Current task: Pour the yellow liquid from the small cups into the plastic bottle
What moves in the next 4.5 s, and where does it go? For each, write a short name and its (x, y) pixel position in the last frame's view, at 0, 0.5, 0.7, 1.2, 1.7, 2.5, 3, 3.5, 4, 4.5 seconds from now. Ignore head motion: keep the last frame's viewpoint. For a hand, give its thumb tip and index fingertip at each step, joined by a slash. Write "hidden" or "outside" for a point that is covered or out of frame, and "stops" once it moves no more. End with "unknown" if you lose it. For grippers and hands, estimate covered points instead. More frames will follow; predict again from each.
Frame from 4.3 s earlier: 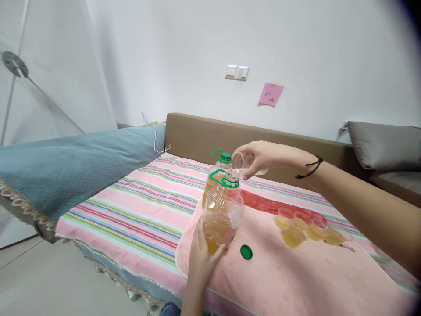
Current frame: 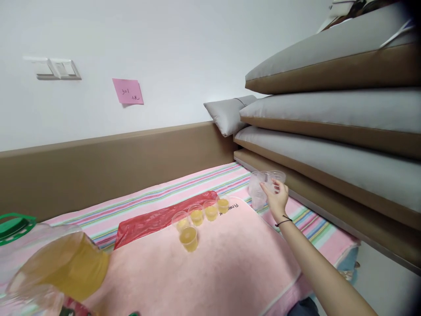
small clear plastic cup: (189, 239) (189, 239) (189, 239) (193, 241) (173, 252) (4, 304) (10, 298) (8, 296) (8, 293) outside
right hand: (261, 183)/(270, 180) (257, 217)/(262, 218) (236, 228)/(236, 233) (184, 252)/(193, 234) (159, 270)/(172, 238) outside outside outside outside outside

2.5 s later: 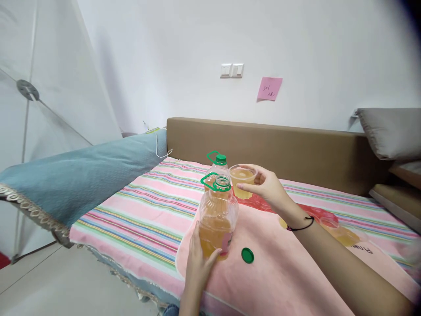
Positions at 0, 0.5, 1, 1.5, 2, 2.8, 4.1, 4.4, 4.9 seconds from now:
small clear plastic cup: (243, 181) (241, 180) (241, 179) (242, 178) (241, 176) (240, 174) (235, 169) (234, 168) (229, 167)
right hand: (236, 185)/(238, 167) (234, 185)/(237, 167) (234, 185)/(236, 167) (235, 184)/(233, 167) (235, 183)/(232, 167) (236, 182)/(231, 167) (237, 179)/(228, 167) (235, 178)/(227, 167) (235, 175)/(220, 166)

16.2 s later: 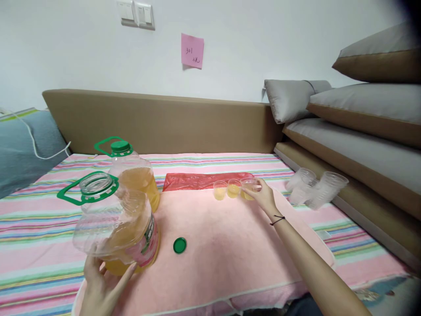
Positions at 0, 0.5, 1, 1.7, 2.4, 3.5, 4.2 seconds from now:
small clear plastic cup: (251, 187) (246, 186) (245, 186) (244, 186) (239, 183) (237, 179) (239, 177)
right hand: (242, 188)/(252, 181) (237, 188)/(246, 185) (237, 188)/(247, 187) (237, 188)/(243, 187) (236, 187)/(239, 184) (242, 176)/(231, 176) (244, 176)/(233, 175)

